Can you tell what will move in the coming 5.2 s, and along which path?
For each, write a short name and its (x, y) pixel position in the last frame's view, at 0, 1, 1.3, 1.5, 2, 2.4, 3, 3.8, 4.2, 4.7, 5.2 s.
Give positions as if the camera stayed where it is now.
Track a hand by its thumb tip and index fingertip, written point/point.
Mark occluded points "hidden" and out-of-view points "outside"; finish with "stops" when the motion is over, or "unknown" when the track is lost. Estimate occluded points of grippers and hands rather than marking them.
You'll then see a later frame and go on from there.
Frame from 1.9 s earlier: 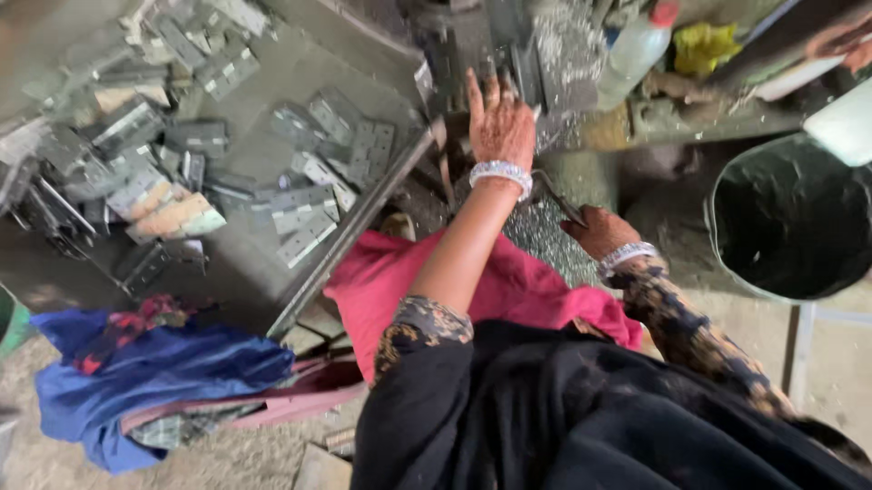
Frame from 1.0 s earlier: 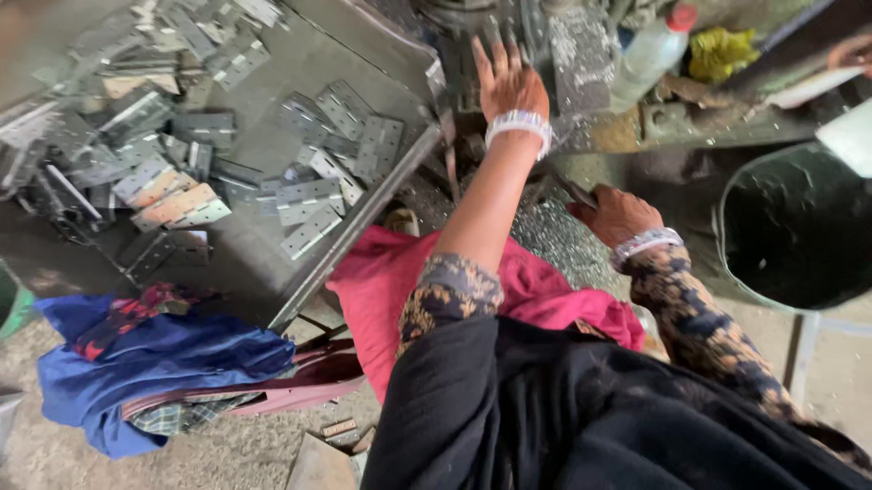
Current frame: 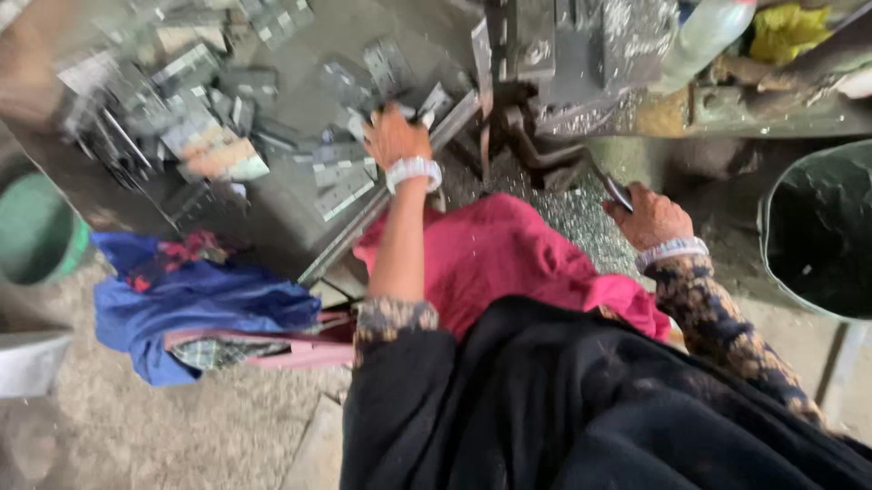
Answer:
bent metal drill press lever: (601, 174) (601, 154) (597, 178) (603, 165) (597, 183) (600, 188) (603, 176) (602, 156) (597, 185) (608, 170) (601, 186)
steel hinge: (425, 109) (564, 42) (569, 38) (571, 34) (571, 26) (572, 12) (575, 13) (573, 60) (571, 46) (569, 14) outside
left hand: (418, 119)/(399, 104) (586, 91)/(563, 59) (581, 80)/(567, 60) (583, 84)/(566, 66) (580, 71)/(570, 55) (576, 54)/(568, 35) (584, 58)/(569, 37) (586, 100)/(567, 93) (593, 79)/(575, 66) (572, 73)/(566, 72) (576, 54)/(565, 50)
right hand: (600, 204)/(626, 201) (597, 173)/(635, 164) (599, 203)/(620, 205) (605, 193)/(633, 198) (604, 196)/(626, 202) (603, 203)/(623, 207) (603, 200)/(629, 191) (600, 175)/(636, 169) (602, 211)/(622, 213) (609, 204)/(633, 206) (604, 204)/(627, 203)

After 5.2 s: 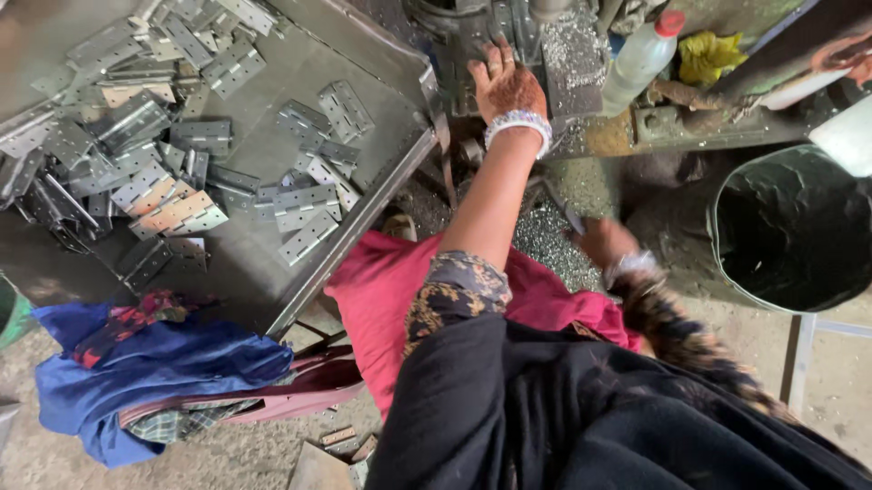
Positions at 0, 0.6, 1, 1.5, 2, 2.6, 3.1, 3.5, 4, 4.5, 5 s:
bent metal drill press lever: (560, 206) (561, 197) (559, 206) (562, 194) (558, 201) (562, 191) (558, 208) (559, 206) (560, 203) (563, 183) (560, 183)
steel hinge: (346, 110) (349, 109) (352, 158) (523, 92) (518, 81) (516, 72) (517, 61) (518, 50) (514, 40) (540, 59) (515, 77)
left hand: (522, 85)/(512, 82) (364, 126)/(331, 82) (358, 162)/(341, 137) (547, 133)/(543, 101) (533, 111)/(518, 92) (528, 116)/(513, 98) (531, 99)/(517, 76) (520, 94)/(514, 75) (517, 82)/(513, 74) (553, 81)/(549, 75) (538, 115)/(521, 103)
right hand: (565, 223)/(586, 220) (567, 238)/(588, 236) (570, 232)/(589, 231) (560, 218)/(587, 214) (560, 224)/(582, 222) (565, 218)/(584, 219) (559, 228)/(581, 226) (560, 231)/(580, 230) (562, 234)/(586, 222) (559, 204)/(587, 186) (564, 206)/(600, 202)

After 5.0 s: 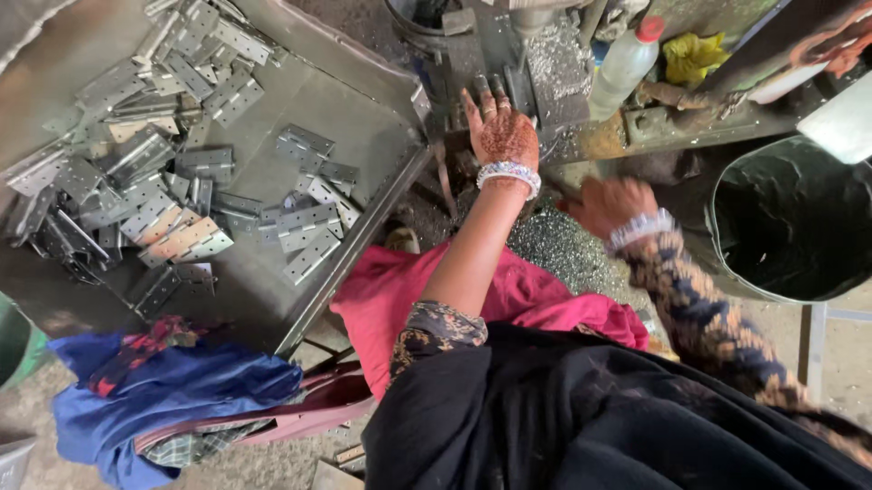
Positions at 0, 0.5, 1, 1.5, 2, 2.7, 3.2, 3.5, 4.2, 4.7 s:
bent metal drill press lever: (556, 189) (557, 212) (558, 207) (562, 194) (555, 207) (556, 209) (560, 215) (563, 190) (581, 154) (576, 154)
steel hinge: (504, 90) (506, 93) (507, 81) (504, 75) (506, 80) (502, 64) (496, 49) (498, 58) (498, 58) hidden
steel hinge: (331, 200) (331, 200) (331, 200) (331, 200) (331, 200) (331, 200) (331, 200) (331, 200) (396, 152) (499, 150)
left hand: (529, 125)/(512, 113) (526, 128)/(512, 118) (517, 114)/(517, 102) (511, 125)/(506, 111) (511, 123)/(508, 104) (507, 111)/(503, 110) (510, 87)/(508, 82) (411, 159)/(406, 146) (410, 172)/(386, 167) (477, 150)/(466, 131)
right hand: (561, 211)/(597, 205) (564, 228)/(585, 233) (567, 229)/(591, 231) (568, 215)/(590, 221) (563, 229)/(582, 234) (562, 225)/(581, 228) (565, 231)/(585, 233) (592, 219)/(609, 194) (463, 207)/(461, 170) (519, 171)/(517, 144)

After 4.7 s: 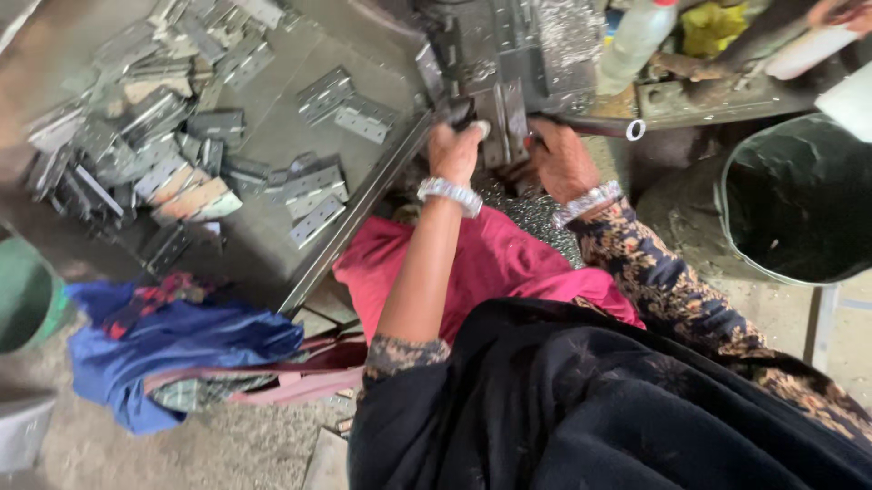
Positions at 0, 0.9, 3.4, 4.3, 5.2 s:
bent metal drill press lever: (586, 125) (563, 182) (583, 161) (565, 182) (556, 175)
steel hinge: (507, 120) (519, 57) hidden (518, 59) (508, 39)
left hand: (486, 122)/(477, 103) (532, 93)/(519, 85) (558, 107)/(545, 109) (530, 98)/(515, 83) (521, 78)/(518, 71)
right hand: (528, 145)/(527, 117) (570, 207)/(591, 207) (574, 164)/(615, 142) (565, 207)/(590, 211) (569, 199)/(592, 199)

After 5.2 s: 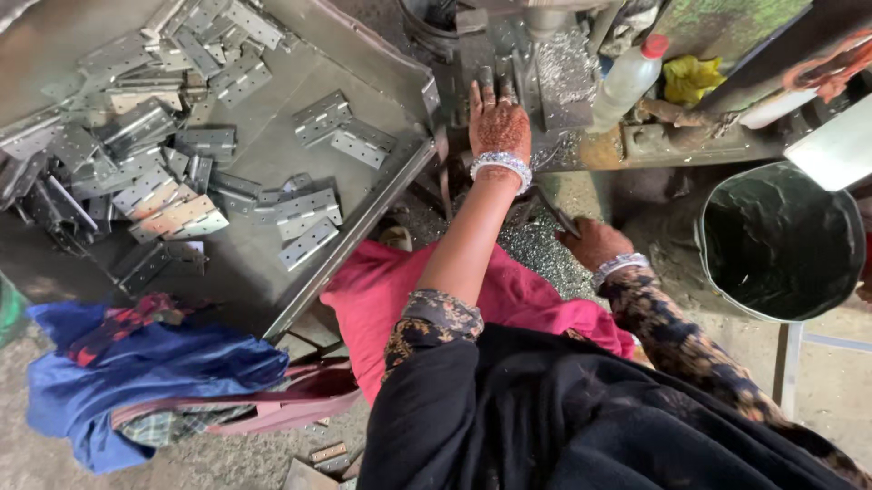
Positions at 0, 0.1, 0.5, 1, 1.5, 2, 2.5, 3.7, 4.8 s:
bent metal drill press lever: (552, 208) (559, 197) (559, 198) (532, 212) (538, 187) (538, 187) (565, 205) (560, 216) (564, 198)
steel hinge: (507, 76) (510, 69) (509, 53) (506, 50) (506, 50) (506, 50) hidden hidden hidden
steel hinge: (308, 212) (308, 212) (308, 212) (308, 212) (322, 172) (462, 172) (521, 112) (512, 70) (531, 82)
left hand: (516, 112)/(512, 106) (517, 106)/(510, 100) (513, 98)/(508, 86) (423, 173)/(418, 160) (340, 183)/(333, 165) (467, 170)/(461, 150) (535, 158)/(533, 147) (513, 115)/(509, 97) (549, 94)/(537, 84)
right hand: (557, 230)/(579, 231) (560, 224)/(581, 226) (562, 229)/(587, 231) (586, 206)/(612, 179) (527, 186)/(538, 154) (516, 179)/(521, 153) (565, 236)/(580, 224) (558, 234)/(581, 236) (555, 219)/(579, 216)

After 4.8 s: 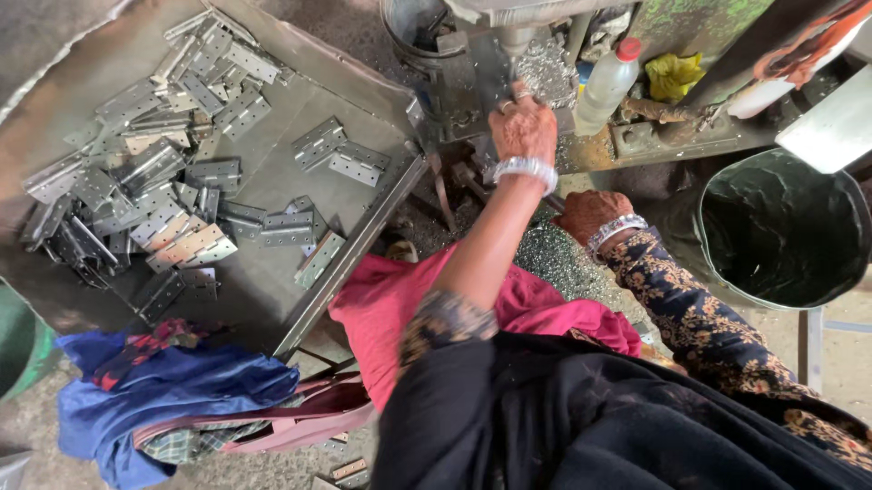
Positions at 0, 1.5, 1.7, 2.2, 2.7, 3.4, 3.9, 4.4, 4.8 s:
bent metal drill press lever: (552, 201) (549, 220) (549, 209) (551, 212) (550, 207) (563, 166) (552, 207) stops
steel hinge: (515, 93) (498, 93) (497, 87) (495, 70) (505, 80) hidden hidden hidden hidden
steel hinge: (319, 259) (319, 259) (319, 259) (319, 259) (315, 242) (447, 197) (505, 125) (501, 107) (496, 96)
left hand: (534, 103)/(522, 94) (514, 123)/(503, 107) (505, 125)/(501, 120) (504, 114)/(499, 110) (343, 245)/(336, 233) (457, 201)/(443, 170) (527, 158)/(514, 137) (517, 133)/(502, 118) (510, 130)/(502, 121)
right hand: (552, 223)/(576, 217) (558, 236)/(578, 237) (559, 237)/(582, 239) (562, 237)/(582, 240) (564, 233)/(589, 230) (468, 219)/(464, 215) (559, 230)/(582, 216) (557, 237)/(578, 236) (558, 239)/(584, 237)

